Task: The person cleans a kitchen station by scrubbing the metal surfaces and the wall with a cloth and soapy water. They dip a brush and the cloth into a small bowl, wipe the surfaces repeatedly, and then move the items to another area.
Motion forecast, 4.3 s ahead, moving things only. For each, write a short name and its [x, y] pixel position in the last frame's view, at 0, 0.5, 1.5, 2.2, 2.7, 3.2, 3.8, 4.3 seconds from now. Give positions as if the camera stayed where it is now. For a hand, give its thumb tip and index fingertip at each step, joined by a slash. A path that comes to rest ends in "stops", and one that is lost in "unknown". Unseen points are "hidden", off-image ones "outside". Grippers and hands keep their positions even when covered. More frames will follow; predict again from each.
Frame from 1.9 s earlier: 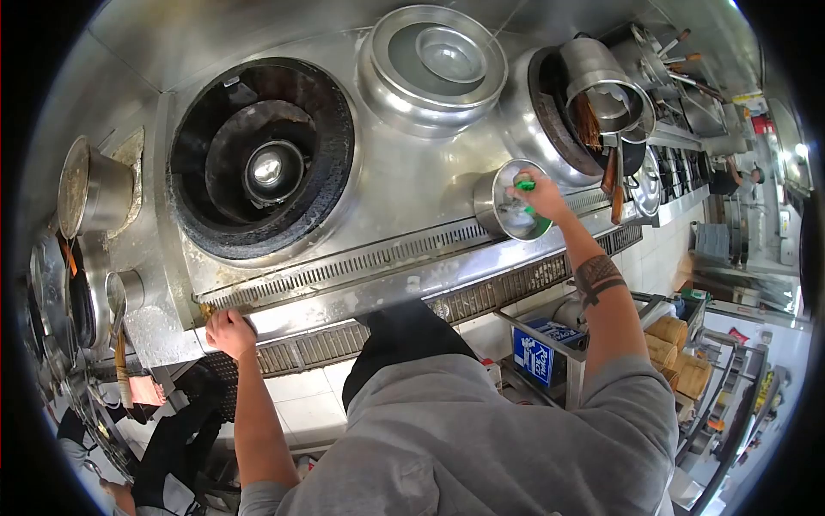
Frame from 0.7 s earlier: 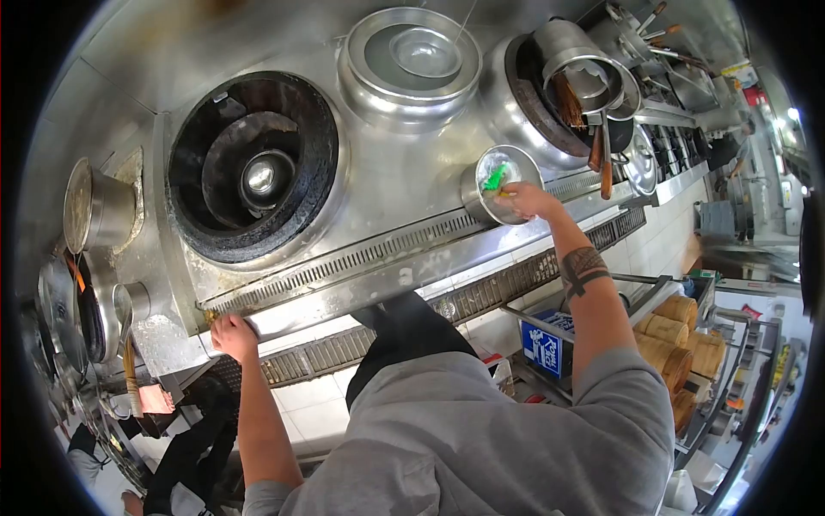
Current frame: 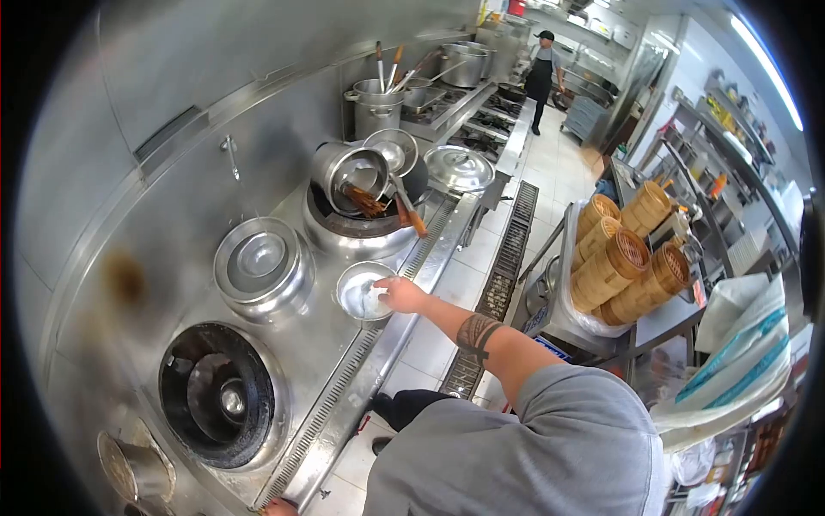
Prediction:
gray-white cleaning cloth: hidden hidden hidden [355, 279] [357, 274] [370, 245] [365, 300] [376, 272]
left hand: [273, 492]/[271, 503] [272, 491]/[274, 495] [403, 498]/[403, 504] [366, 501]/[367, 502] outside [269, 510]/[265, 508] stops
right hand: [381, 295]/[376, 285] [380, 314]/[377, 310] [378, 303]/[372, 300] [356, 286]/[356, 284] [351, 261]/[365, 260] [364, 255]/[362, 246] [353, 283]/[352, 286] [363, 274]/[383, 260]

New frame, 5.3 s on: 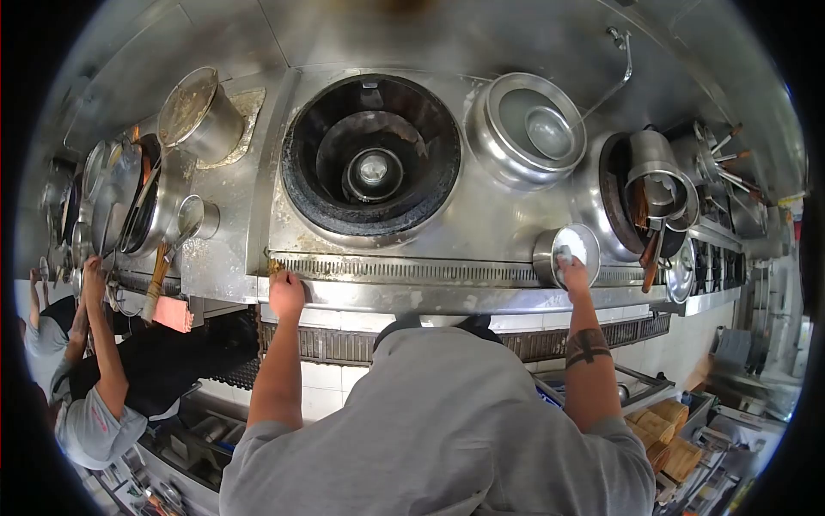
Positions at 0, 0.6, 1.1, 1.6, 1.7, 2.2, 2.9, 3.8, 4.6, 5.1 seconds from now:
gray-white cleaning cloth: [565, 257] [563, 250] [578, 244] [581, 253] [569, 244] [561, 129] outside [507, 61] outside outside
left hand: [291, 270]/[290, 272] [299, 263]/[298, 266] [496, 266]/[511, 241] [563, 260]/[577, 248] [559, 258]/[571, 245] [398, 268]/[399, 266] [403, 266]/[400, 266] [394, 258]/[392, 256] [391, 265]/[387, 267] [386, 273]/[385, 271]
right hand: [562, 257]/[576, 251] [557, 251]/[563, 250] [571, 245]/[577, 235] [585, 249]/[599, 244] [564, 253]/[575, 239] [562, 134]/[572, 123] outside [509, 65]/[496, 62] outside outside

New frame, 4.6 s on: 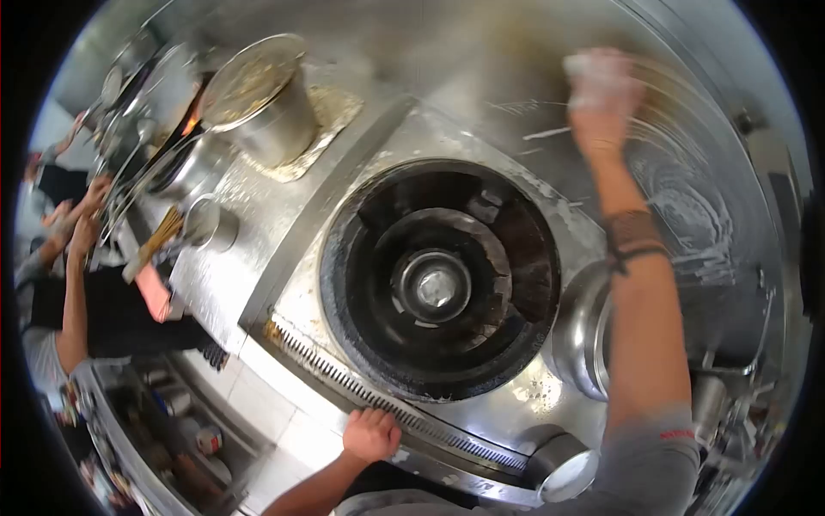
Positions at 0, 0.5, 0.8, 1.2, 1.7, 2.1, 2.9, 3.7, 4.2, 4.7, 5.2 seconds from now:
gray-white cleaning cloth: [592, 77] [647, 40] [509, 104] [498, 14] [498, 125] [530, 163] [399, 167] [317, 277] [305, 296] [415, 412] [306, 344]
left hand: [394, 423]/[389, 424] [385, 427]/[385, 425] [299, 361]/[302, 356] [292, 353]/[294, 348] [288, 350]/[289, 341] [290, 348]/[291, 341] [287, 348]/[286, 340] [274, 347]/[271, 331] [277, 348]/[279, 335] [281, 348]/[283, 340] [284, 351]/[286, 342]
right hand: [594, 91]/[597, 64] [633, 47]/[636, 11] [524, 108]/[492, 82] [489, 4]/outside [484, 123]/[470, 109] [524, 157]/[515, 147] [388, 152]/[379, 155] [301, 297]/[304, 296] [290, 310]/[287, 303] [398, 424]/[394, 400] [318, 371]/[317, 365]

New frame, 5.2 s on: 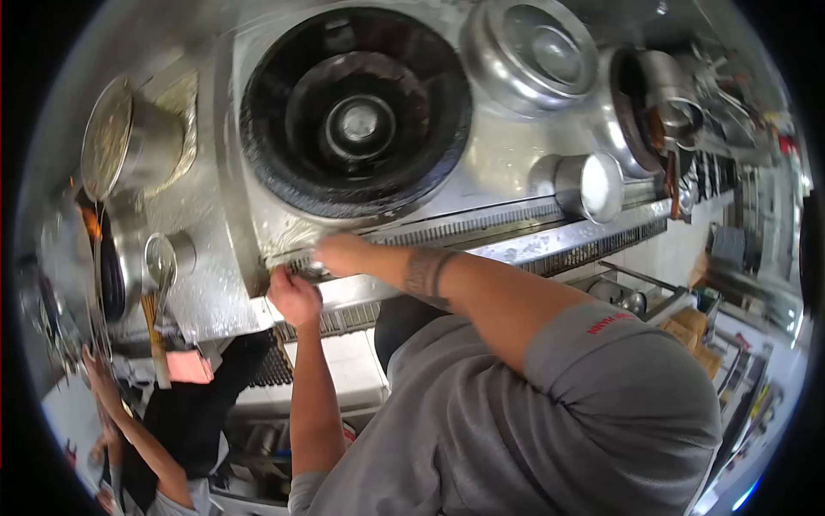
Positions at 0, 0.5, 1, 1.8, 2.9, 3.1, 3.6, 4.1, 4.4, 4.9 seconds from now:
gray-white cleaning cloth: [311, 262] [488, 211] [488, 212] hidden hidden [484, 213] stops
steel wool scourer: hidden hidden hidden hidden hidden hidden [603, 199] [615, 190] [622, 185] outside
left hand: [295, 273]/[290, 264] [345, 270]/[349, 259] [533, 235]/[538, 231] [576, 200]/[564, 181] [590, 172]/[584, 171] [582, 191]/[574, 181] [593, 202]/[595, 194] [500, 209]/[496, 203] [290, 281]/[268, 283] [263, 285]/[248, 281]
right hand: [333, 263]/[329, 261] [513, 227]/[511, 216] [609, 244]/[604, 241] [610, 199]/[607, 194] [601, 205]/[600, 190] [588, 205]/[584, 201] [613, 191]/[608, 183] [583, 200]/[580, 191] [621, 172]/[619, 169] unknown

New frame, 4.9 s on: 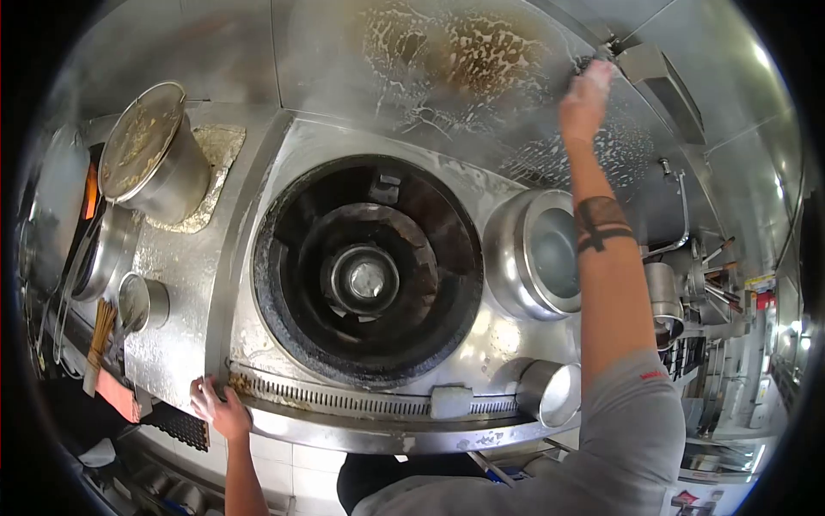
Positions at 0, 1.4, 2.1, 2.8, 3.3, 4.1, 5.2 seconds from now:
steel wool scourer: [583, 67] [535, 40] [535, 8] [498, 40] [475, 62] [491, 69] [497, 65]
right hand: [577, 74]/[592, 54] [551, 54]/[528, 31] [538, 19]/[533, 4] [492, 11]/[485, 0] [495, 59]/[475, 48] [500, 77]/[484, 64] [520, 73]/[503, 65]

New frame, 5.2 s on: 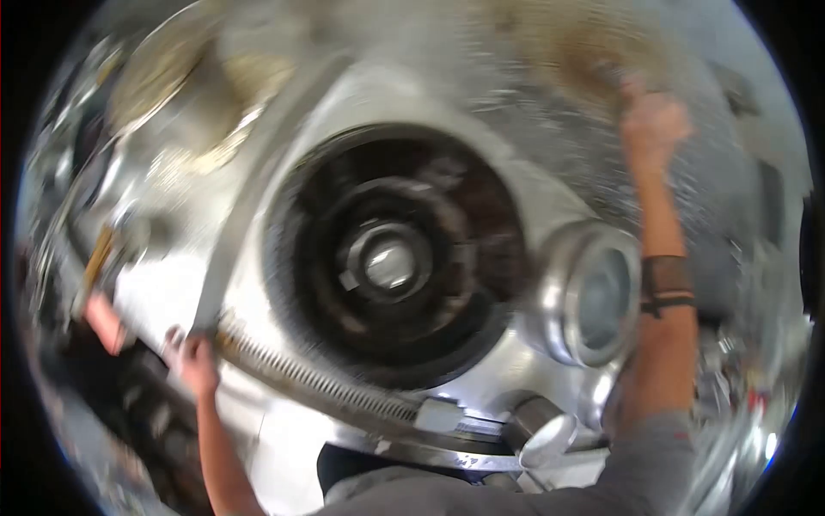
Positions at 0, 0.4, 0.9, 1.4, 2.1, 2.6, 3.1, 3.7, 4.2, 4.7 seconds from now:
steel wool scourer: [610, 72] [615, 74] [560, 71] [688, 251] hidden hidden hidden hidden hidden hidden
left hand: [204, 341]/[205, 340] [202, 344]/[201, 341] [201, 341]/[200, 341] [203, 337]/[200, 340] [465, 444]/[480, 438] outside [603, 515]/[602, 515] [612, 514]/[609, 513] [624, 493]/[621, 491] [638, 490]/[635, 490]
right hand: [634, 92]/[618, 75] [624, 83]/[611, 63] [589, 94]/[575, 70] [699, 249]/[701, 244] [529, 514]/[533, 508] outside [580, 511]/[582, 509] outside outside [559, 514]/outside

